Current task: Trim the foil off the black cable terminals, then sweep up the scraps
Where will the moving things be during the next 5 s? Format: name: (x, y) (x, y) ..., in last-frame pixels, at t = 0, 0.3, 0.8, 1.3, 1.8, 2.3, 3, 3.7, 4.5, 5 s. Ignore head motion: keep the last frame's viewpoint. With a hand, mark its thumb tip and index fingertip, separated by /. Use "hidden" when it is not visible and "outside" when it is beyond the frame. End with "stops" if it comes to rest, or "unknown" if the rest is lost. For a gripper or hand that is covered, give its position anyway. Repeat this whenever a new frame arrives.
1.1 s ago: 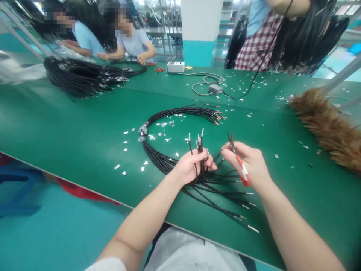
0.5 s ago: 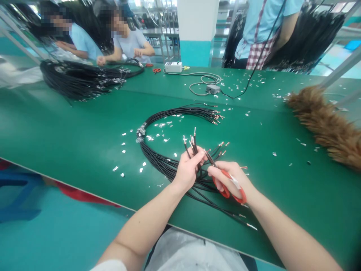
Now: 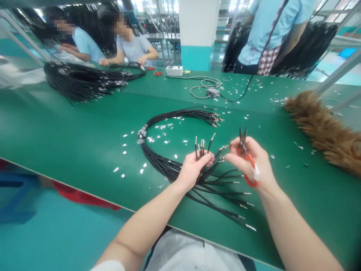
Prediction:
red-handled scissors: (246, 155) (246, 148) (228, 155) (226, 157) (229, 156) (227, 153) (221, 167) (228, 159) (224, 161) (211, 169)
left hand: (212, 155)/(214, 155) (215, 158)/(217, 159) (219, 162)/(218, 166) (216, 158)/(208, 159) (216, 160)/(209, 158) (212, 157)/(210, 161) (207, 154)/(205, 158) (212, 160)/(210, 162) (212, 161)/(208, 162) (206, 153)/(199, 153)
right hand: (223, 156)/(230, 146) (227, 144)/(234, 138) (215, 152)/(220, 146) (211, 153)/(218, 148) (213, 150)/(222, 148) (214, 150)/(221, 146) (210, 163)/(214, 161) (213, 154)/(218, 151) (213, 154)/(215, 152) (204, 162)/(205, 160)

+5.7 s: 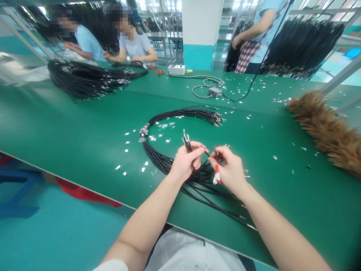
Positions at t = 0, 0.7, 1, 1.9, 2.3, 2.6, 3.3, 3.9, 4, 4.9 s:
red-handled scissors: (217, 166) (221, 168) (219, 170) (163, 100) (187, 106) (234, 152) (235, 180) (240, 173) (242, 167) (224, 158)
left hand: (205, 149)/(202, 148) (204, 147)/(203, 151) (205, 151)/(202, 154) (204, 150)/(203, 152) (204, 151)/(205, 152) (204, 147)/(203, 150) (213, 149)/(214, 157) (212, 146)/(214, 155) (213, 145)/(212, 151) (211, 148)/(210, 149)
right hand: (211, 159)/(212, 157) (206, 163)/(213, 161) (209, 162)/(213, 162) (154, 101)/(160, 101) (176, 105)/(181, 107) (214, 151)/(220, 151) (227, 169)/(222, 177) (228, 163)/(226, 171) (225, 163)/(229, 165) (222, 153)/(225, 154)

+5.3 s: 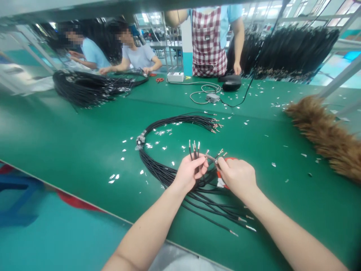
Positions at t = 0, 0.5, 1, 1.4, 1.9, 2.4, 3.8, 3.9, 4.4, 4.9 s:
red-handled scissors: (221, 167) (238, 171) (222, 154) (223, 155) (220, 168) (222, 170) (217, 162) (214, 166) (216, 163) (217, 167)
left hand: (206, 157)/(205, 158) (207, 154)/(210, 155) (212, 162)/(207, 163) (203, 157)/(202, 160) (199, 153)/(199, 157) (202, 156)/(201, 159) (210, 163)/(206, 162) (212, 165)/(207, 163) (203, 157)/(197, 157) (202, 150)/(207, 151)
right hand: (221, 163)/(224, 164) (227, 161)/(229, 160) (209, 154)/(215, 147) (210, 154)/(215, 151) (208, 168)/(218, 165) (207, 171)/(215, 167) (208, 160)/(212, 154) (210, 161)/(211, 158) (201, 163)/(208, 158) (202, 167)/(211, 162)

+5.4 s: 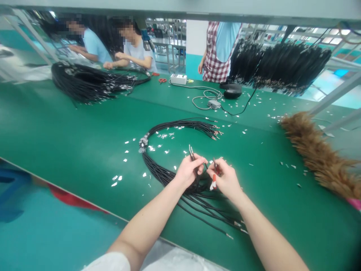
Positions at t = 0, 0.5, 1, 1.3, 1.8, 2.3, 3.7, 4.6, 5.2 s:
red-handled scissors: (214, 175) (221, 179) (227, 195) (223, 196) (223, 202) (225, 203) (231, 172) (223, 175) (227, 178)
left hand: (205, 158)/(201, 161) (209, 164)/(209, 168) (210, 164)/(210, 167) (210, 165)/(210, 167) (211, 166)/(211, 170) (211, 168)/(211, 171) (222, 175)/(217, 177) (217, 173)/(211, 173) (212, 164)/(209, 166)
right hand: (209, 170)/(212, 171) (212, 174)/(215, 170) (211, 188)/(219, 197) (211, 188)/(214, 198) (211, 193)/(214, 202) (213, 192)/(215, 202) (222, 167)/(229, 166) (218, 168)/(220, 168) (215, 179)/(221, 175)

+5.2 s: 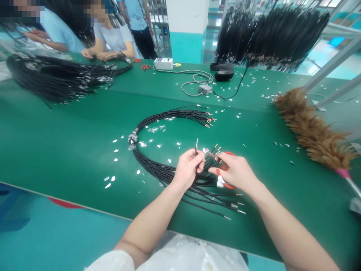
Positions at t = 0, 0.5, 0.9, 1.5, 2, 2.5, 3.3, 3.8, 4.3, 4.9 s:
red-handled scissors: (222, 166) (220, 166) (221, 157) (221, 159) (219, 159) (212, 170) (238, 151) (224, 188) (221, 184) (223, 151)
left hand: (205, 154)/(203, 156) (203, 153)/(200, 156) (207, 157)/(204, 158) (209, 159)/(204, 160) (207, 159)/(206, 161) (200, 152)/(199, 153) (205, 155)/(204, 160) (203, 154)/(202, 158) (204, 157)/(203, 164) (212, 157)/(215, 163)
right hand: (210, 168)/(217, 163) (209, 165)/(214, 161) (211, 153)/(215, 150) (211, 154)/(216, 152) (211, 154)/(217, 153) (199, 166)/(207, 163) (225, 145)/(228, 141) (207, 181)/(218, 191) (206, 174)/(210, 185) (211, 150)/(216, 141)

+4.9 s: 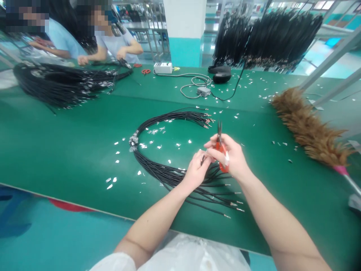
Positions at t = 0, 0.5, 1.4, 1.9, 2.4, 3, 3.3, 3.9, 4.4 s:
red-handled scissors: (221, 150) (221, 145) (216, 151) (215, 160) (218, 151) (217, 154) (209, 158) (212, 156) (213, 160)
left hand: (211, 156)/(214, 162) (209, 153)/(207, 159) (201, 148)/(201, 152) (201, 148)/(198, 152) (203, 151)/(200, 153) (205, 154)/(201, 157) (203, 154)/(200, 157) (193, 146)/(197, 147) (199, 149)/(197, 152)
right hand: (209, 149)/(214, 140) (206, 147)/(212, 139) (205, 148)/(209, 144) (205, 160)/(211, 156) (205, 149)/(209, 146) (206, 151)/(209, 148) (205, 152)/(204, 151) (198, 155)/(206, 151) (203, 160)/(209, 157)

